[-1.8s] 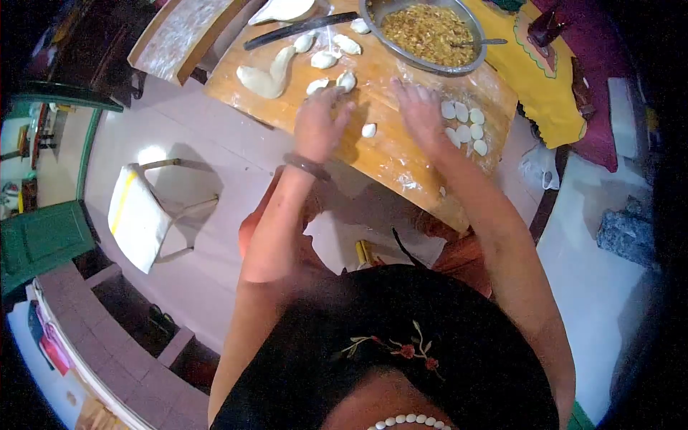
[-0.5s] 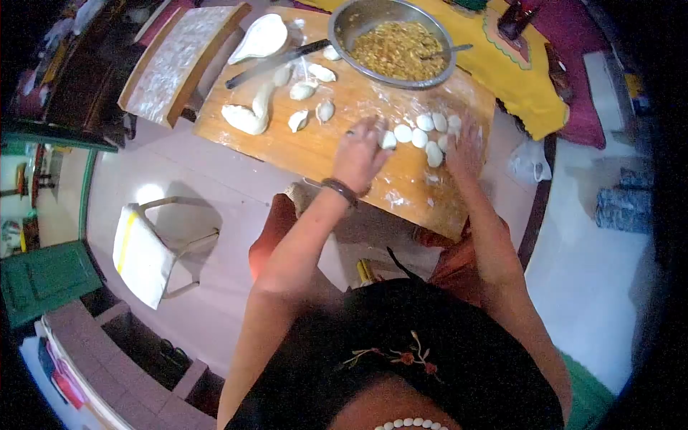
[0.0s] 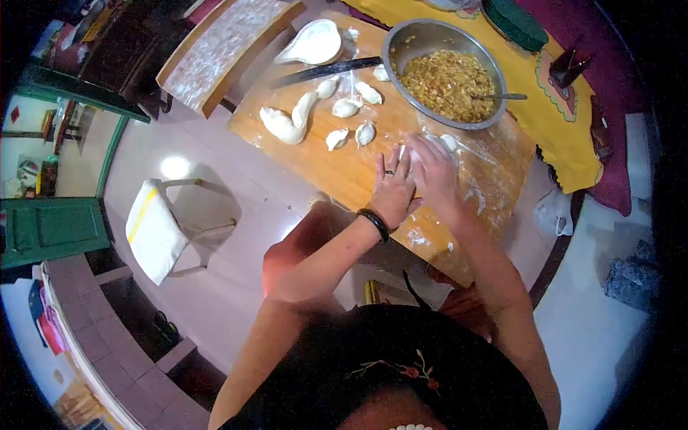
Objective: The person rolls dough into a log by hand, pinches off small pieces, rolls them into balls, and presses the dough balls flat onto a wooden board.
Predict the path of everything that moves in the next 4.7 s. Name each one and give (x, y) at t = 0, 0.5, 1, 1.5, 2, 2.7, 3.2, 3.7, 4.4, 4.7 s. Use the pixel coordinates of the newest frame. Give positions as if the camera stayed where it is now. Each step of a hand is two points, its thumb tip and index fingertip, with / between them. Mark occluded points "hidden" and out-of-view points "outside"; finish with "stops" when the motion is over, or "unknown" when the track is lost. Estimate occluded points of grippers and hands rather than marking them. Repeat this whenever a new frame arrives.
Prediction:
black rolling pin: (327, 70) (311, 74) (314, 71) (469, 230) (471, 231) (466, 244) (466, 243) (469, 245) (480, 239) (467, 238)
small white dough piece: hidden hidden hidden hidden (448, 212) (439, 221) hidden hidden (433, 217) (446, 199)
small white dough piece: (422, 163) (405, 152) stops
left hand: (417, 203)/(419, 165) (427, 211)/(438, 194) (430, 204)/(431, 203) (413, 194)/(411, 185) (452, 212)/(450, 204) (439, 221)/(437, 209) (467, 209)/(478, 183) (469, 203)/(481, 180) (436, 213)/(432, 205) (455, 197)/(448, 183)
right hand: (418, 159)/(413, 135) (351, 64)/(346, 59) (355, 76)/(351, 69) (503, 237)/(502, 219) (478, 220)/(482, 209) (475, 234)/(486, 208) (472, 235)/(481, 209) (474, 234)/(486, 207) (487, 222)/(501, 192) (470, 225)/(483, 189)

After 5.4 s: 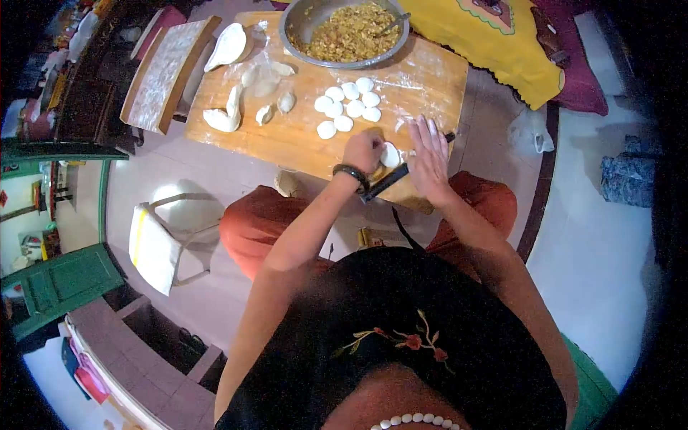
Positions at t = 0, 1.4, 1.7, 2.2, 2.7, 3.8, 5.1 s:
black rolling pin: (409, 167) (400, 147) (408, 169) (405, 163) (399, 150) (397, 135) (396, 135)
small white dough piece: (389, 156) hidden (376, 150) (384, 155) (378, 148) (383, 152) (381, 154)
left hand: (383, 145)/(380, 142) (381, 149)/(377, 143) (366, 142)/(363, 142) (373, 143)/(369, 140) (377, 137)/(371, 134) (376, 136)/(373, 132) (372, 135)/(365, 131)
right hand: (412, 147)/(412, 116) (393, 127)/(396, 95) (411, 161)/(418, 132) (406, 150)/(410, 121) (395, 129)/(401, 99) (387, 112)/(395, 84) (386, 114)/(396, 83)

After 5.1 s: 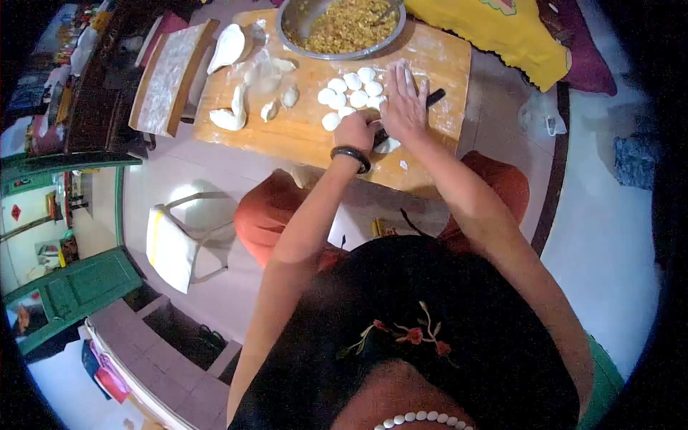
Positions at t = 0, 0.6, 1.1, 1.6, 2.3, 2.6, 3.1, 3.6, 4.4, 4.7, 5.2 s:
black rolling pin: (401, 123) (402, 127) (409, 145) (407, 142) (426, 118) (426, 110) (423, 108) (420, 112) (419, 120) (417, 127) (414, 125)
small white dough piece: (388, 143) (387, 145) (320, 118) (301, 117) stops
small white dough piece: (331, 121) (331, 121) (323, 120) (314, 119) (417, 112) hidden hidden hidden (401, 120) (397, 122) (394, 119)
small white dough piece: (375, 102) (375, 102) (375, 102) (375, 102) (375, 102) (375, 102) hidden hidden (358, 131) hidden hidden
left hand: (377, 125)/(370, 121) (380, 129)/(377, 126) (303, 116)/(302, 110) (327, 120)/(321, 114) (411, 107)/(410, 105) (408, 99)/(406, 98) (405, 103)/(404, 103) (399, 110)/(394, 107) (397, 119)/(395, 114) (384, 111)/(380, 109) (384, 106)/(381, 106)
right hand: (389, 102)/(396, 70) (387, 108)/(396, 78) (406, 139)/(412, 110) (408, 128)/(412, 100) (429, 99)/(423, 70) (419, 86)/(415, 58) (414, 87)/(411, 59) (413, 90)/(410, 61) (418, 103)/(414, 76) (421, 106)/(419, 77) (413, 100)/(414, 72)

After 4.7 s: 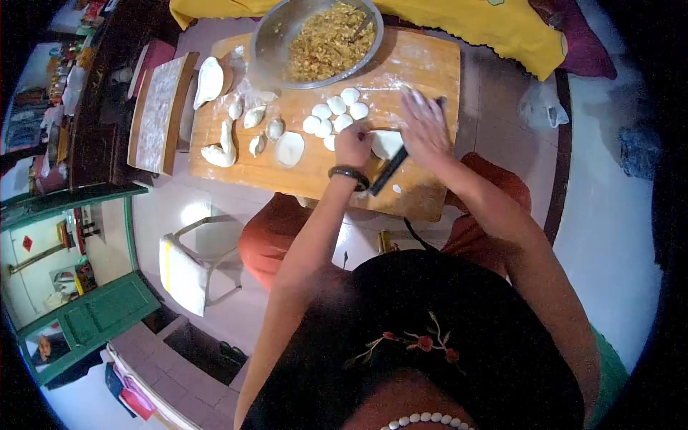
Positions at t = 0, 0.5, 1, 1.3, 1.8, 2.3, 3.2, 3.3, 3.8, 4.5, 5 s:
black rolling pin: (407, 148) (404, 147) (404, 138) (404, 148) (411, 145) (424, 153) (422, 151) (411, 143) (427, 155) (419, 149) (414, 148)
small white dough piece: (386, 144) (382, 141) (383, 140) (386, 142) (390, 150) (389, 149) (395, 147) (390, 144) (378, 142) (314, 153) (314, 153)
left hand: (371, 134)/(367, 132) (371, 129)/(368, 128) (372, 128)/(369, 126) (382, 140)/(376, 130) (377, 146)/(375, 141) (378, 138)/(374, 131) (382, 143)/(376, 134) (389, 142)/(378, 126) (376, 141)/(370, 134) (310, 185)/(299, 176) (357, 180)/(355, 166)
right hand: (410, 125)/(404, 94) (400, 120)/(399, 89) (399, 112)/(395, 80) (404, 121)/(400, 89) (414, 124)/(410, 93) (428, 146)/(420, 116) (424, 137)/(419, 104) (402, 123)/(398, 91) (433, 142)/(434, 111) (418, 133)/(414, 107) (412, 133)/(410, 106)

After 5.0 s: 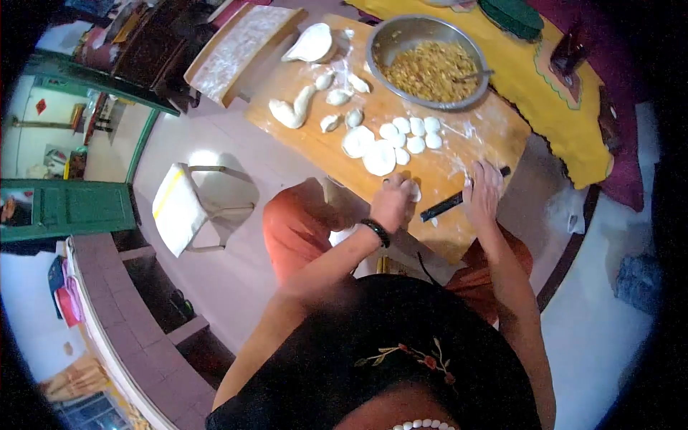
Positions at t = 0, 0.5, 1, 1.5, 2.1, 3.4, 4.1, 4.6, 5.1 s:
black rolling pin: (466, 195) (466, 195) (465, 195) (466, 194) (466, 194) (467, 196) (466, 201) (464, 206) (464, 219)
small white dough piece: (414, 192) (421, 173) (421, 173) (421, 173) (421, 173) (421, 173) (424, 178) (433, 184) (438, 200)
left hand: (409, 198)/(414, 185) (366, 135)/(365, 123) (324, 37)/(318, 29) (305, 34)/(306, 32) (296, 41)/(291, 40) (446, 171)/(453, 152) (427, 173)/(423, 163) (434, 179)/(433, 169) (440, 202)/(443, 180)
right hand: (469, 182)/(478, 159) (470, 188)/(477, 165) (470, 183)/(476, 162) (471, 188)/(477, 161) (471, 187)/(478, 161) (470, 185)/(478, 165) (469, 192)/(481, 168) (467, 198)/(474, 174) (469, 207)/(473, 187)

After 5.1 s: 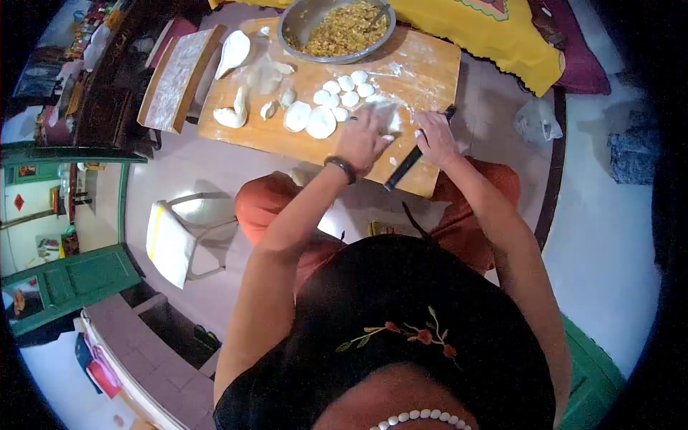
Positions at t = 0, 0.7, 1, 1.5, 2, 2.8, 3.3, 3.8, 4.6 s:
black rolling pin: (420, 148) (422, 145) (420, 146) (420, 137) (412, 114) (415, 133) (415, 132) (414, 135) (405, 119)
small white dough piece: (386, 139) (382, 137) (381, 137) (392, 131) (391, 129) (390, 125) (385, 126) (381, 126) (379, 125)
left hand: (388, 140)/(383, 118) (411, 131)/(413, 101) (367, 113)/(363, 101) (388, 136)/(386, 125) (392, 116)/(390, 113) (382, 128)/(378, 126) (376, 120)/(375, 118) (369, 121)/(367, 120) (381, 129)/(376, 123)
right hand: (420, 135)/(416, 115) (421, 134)/(414, 101) (418, 136)/(413, 101) (419, 125)/(413, 90) (400, 89)/(397, 59) (418, 119)/(414, 91) (419, 120)/(415, 91) (412, 122)/(412, 93) (395, 108)/(394, 77)

